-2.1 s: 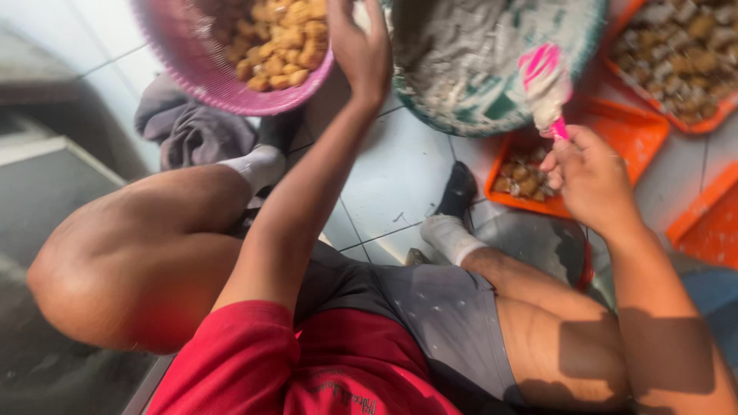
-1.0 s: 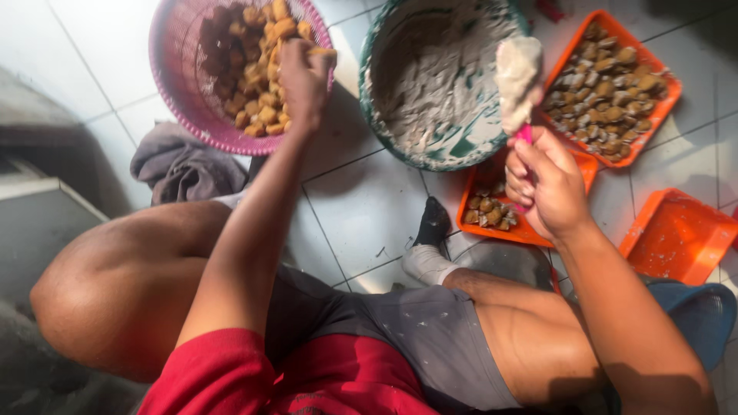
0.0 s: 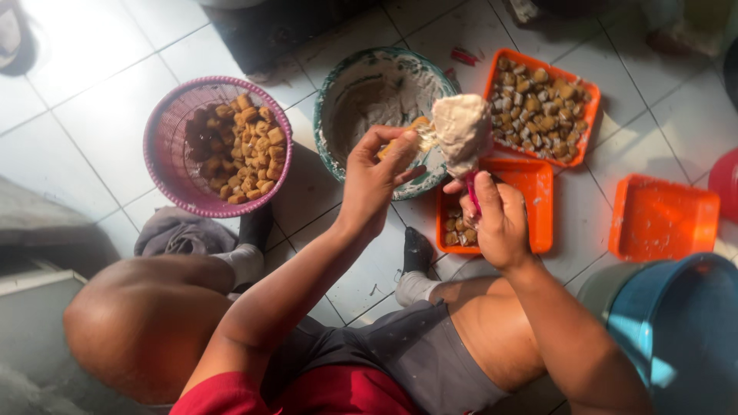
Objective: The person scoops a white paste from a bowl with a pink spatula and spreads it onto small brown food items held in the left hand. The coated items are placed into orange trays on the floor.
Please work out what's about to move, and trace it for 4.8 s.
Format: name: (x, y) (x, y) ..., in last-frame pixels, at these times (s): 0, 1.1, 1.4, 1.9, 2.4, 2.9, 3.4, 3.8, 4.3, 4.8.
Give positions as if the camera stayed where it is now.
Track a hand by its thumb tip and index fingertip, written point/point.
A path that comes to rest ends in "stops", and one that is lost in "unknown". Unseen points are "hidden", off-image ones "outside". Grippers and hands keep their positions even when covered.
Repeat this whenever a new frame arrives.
pink spatula: (465, 148) (486, 145) (424, 157) (410, 172) (449, 145) (590, 203) (552, 203) (527, 181) (498, 133) (491, 128)
fried tofu piece: (409, 133) (386, 113) (397, 118) (388, 118) (380, 103) (449, 221) hidden hidden hidden hidden
left hand: (406, 137)/(409, 140) (393, 129)/(380, 100) (389, 135)/(387, 104) (392, 139)/(388, 111) (391, 120)/(391, 96) (456, 227)/(453, 222) (369, 172)/(371, 156) (243, 175)/(237, 163) (253, 139)/(251, 140) (447, 191)/(447, 202)
right hand: (478, 177)/(451, 191) (500, 168)/(508, 165) (454, 180)/(465, 170) (434, 199)/(417, 209) (473, 173)/(454, 200) (611, 189)/(569, 197) (556, 185)/(538, 201) (530, 165)/(520, 182) (510, 173)/(487, 195) (469, 189)/(474, 179)

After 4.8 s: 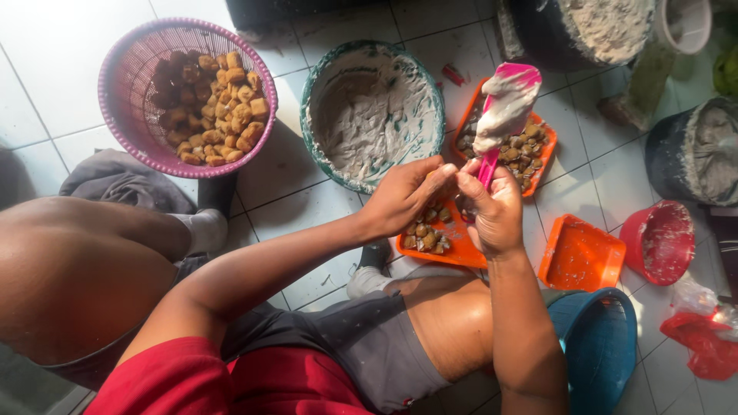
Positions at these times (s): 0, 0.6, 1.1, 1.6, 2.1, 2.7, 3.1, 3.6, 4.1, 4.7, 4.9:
pink spatula: (500, 121) (501, 116) (514, 86) (442, 143) (470, 137) (460, 140) (447, 128) (424, 139) (505, 149) (511, 155) (428, 134)
fried tofu piece: hidden (444, 177) (454, 160) (406, 128) (450, 131) (413, 113) (396, 102) (388, 104) (405, 156) hidden hidden
left hand: (447, 171)/(442, 184) (448, 169)/(462, 168) (442, 149)/(452, 139) (405, 116)/(408, 115) (431, 155)/(442, 98) (409, 133)/(409, 111) (396, 125)/(389, 94) (390, 126)/(382, 80) (399, 173)/(407, 122) (392, 169)/(393, 140) (256, 86)/(246, 71)
right hand: (465, 176)/(472, 168) (469, 176)/(474, 166) (466, 139)/(466, 140) (457, 178)/(427, 185) (475, 172)/(466, 164) (472, 172)/(475, 166) (458, 161)/(439, 171) (446, 176)/(450, 175) (516, 176)/(488, 187) (511, 186)/(488, 200) (433, 162)/(432, 162)

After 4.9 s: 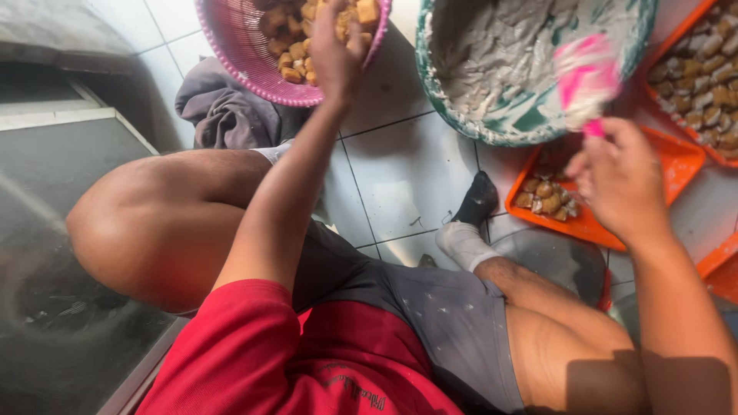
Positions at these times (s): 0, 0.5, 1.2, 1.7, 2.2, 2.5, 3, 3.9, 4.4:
pink spatula: (588, 90) (449, 68) (549, 47) (643, 86) (671, 80) (635, 87) (580, 97) (644, 97) (564, 103)
fried tofu piece: hidden hidden (382, 4) (567, 135) (570, 141) (549, 127) (540, 104) (520, 59) (513, 85)
left hand: (354, 21)/(343, 2) (307, 49)/(302, 23) outside/(387, 7) (549, 126)/(565, 111) (561, 135)/(568, 135) (556, 130)/(554, 127) (534, 114)/(541, 36) (507, 74)/outside (508, 98)/outside
right hand: (587, 136)/(583, 131) (466, 79)/(464, 65) (539, 95)/(540, 92) (562, 153)/(579, 143) (591, 152)/(604, 142) (581, 154)/(581, 149) (587, 152)/(571, 151) (640, 143)/(649, 141) (572, 155)/(569, 148)

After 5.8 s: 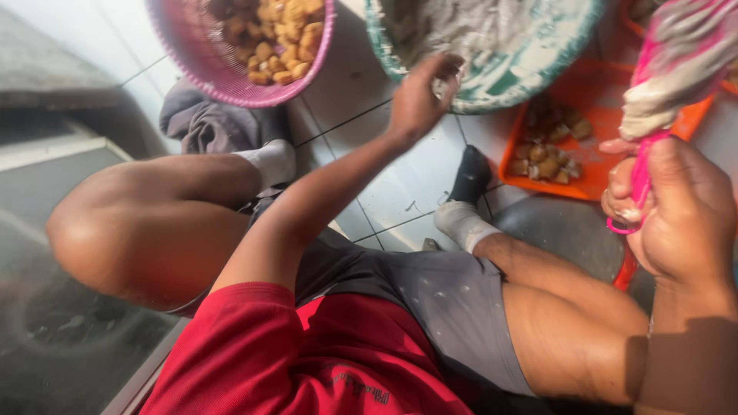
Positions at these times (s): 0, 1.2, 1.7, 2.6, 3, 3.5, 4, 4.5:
pink spatula: (666, 92) (399, 49) (569, 28) (547, 66) (564, 55) (576, 63) (495, 81) (507, 80)
fried tofu piece: hidden hidden (449, 57) (479, 46) (488, 117) (421, 61) (401, 71) (447, 71)
left hand: (455, 81)/(458, 63) (238, 60)/(232, 54) (440, 57)/(444, 30) (478, 73)/(485, 49) (470, 168)/(510, 58) (445, 89)/(444, 24) (408, 90)/(403, 35) (437, 90)/(430, 33)
right hand: (664, 146)/(622, 150) (423, 76)/(415, 73) (505, 124)/(526, 111) (566, 119)/(535, 141) (583, 113)/(590, 108) (598, 110)/(623, 102) (527, 131)/(533, 120) (541, 145)/(502, 161)

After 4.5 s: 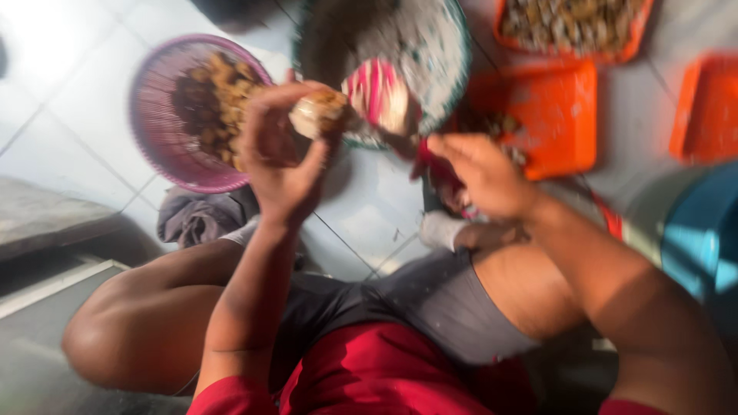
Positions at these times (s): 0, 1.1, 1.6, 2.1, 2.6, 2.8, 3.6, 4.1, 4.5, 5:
pink spatula: (390, 110) hidden (498, 94) (413, 70) (431, 59) (428, 60) (415, 72) (385, 109) (372, 124) (355, 133)
fried tofu piece: (319, 113) (508, 141) stops
fried tofu piece: hidden hidden hidden (302, 100) (384, 141) (398, 145) (396, 119) (333, 132) (280, 100) (288, 134)
left hand: (333, 129)/(310, 95) (253, 121)/(239, 113) (248, 161)/(247, 160) (296, 104)/(296, 94) (388, 138)/(393, 142) (400, 148)/(403, 147) (380, 172)/(370, 110) (355, 147)/(318, 101) (284, 116)/(259, 79) (297, 149)/(277, 119)

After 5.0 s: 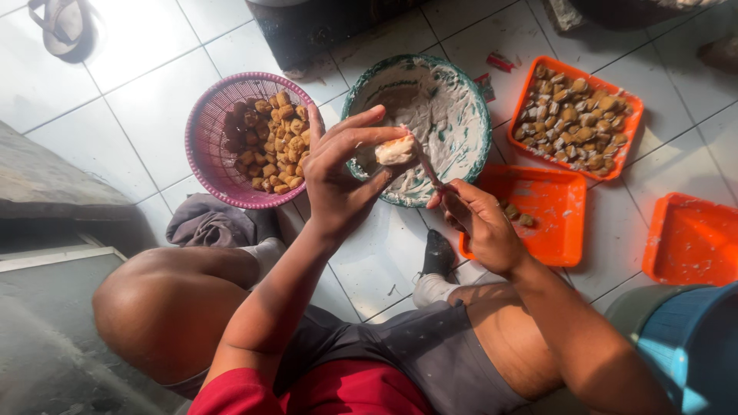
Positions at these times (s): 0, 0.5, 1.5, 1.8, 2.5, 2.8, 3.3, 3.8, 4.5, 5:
pink spatula: (428, 168) (590, 196) (421, 164) (397, 168) (511, 143) (510, 149) (532, 141) (512, 151) (510, 165) (445, 190)
fried tofu piece: (395, 151) (446, 211) hidden hidden hidden hidden hidden hidden hidden hidden
fried tofu piece: hidden hidden hidden hidden (470, 183) (476, 205) (469, 191) (493, 156) (437, 154) (415, 150)
left hand: (395, 164)/(395, 137) (458, 217)/(453, 209) (241, 150)/(233, 139) (254, 152)/(252, 138) (449, 205)/(462, 178) (452, 230)/(474, 216) (468, 192)/(469, 190) (489, 186)/(484, 157) (455, 175)/(444, 143) (409, 147)/(414, 134)
right hand: (448, 198)/(434, 210) (611, 168)/(584, 174) (439, 173)/(437, 172) (414, 182)/(409, 179) (484, 194)/(490, 189) (489, 204)/(492, 196) (498, 196)/(498, 192) (516, 194)/(505, 190) (529, 193)/(540, 184) (475, 211)/(481, 199)

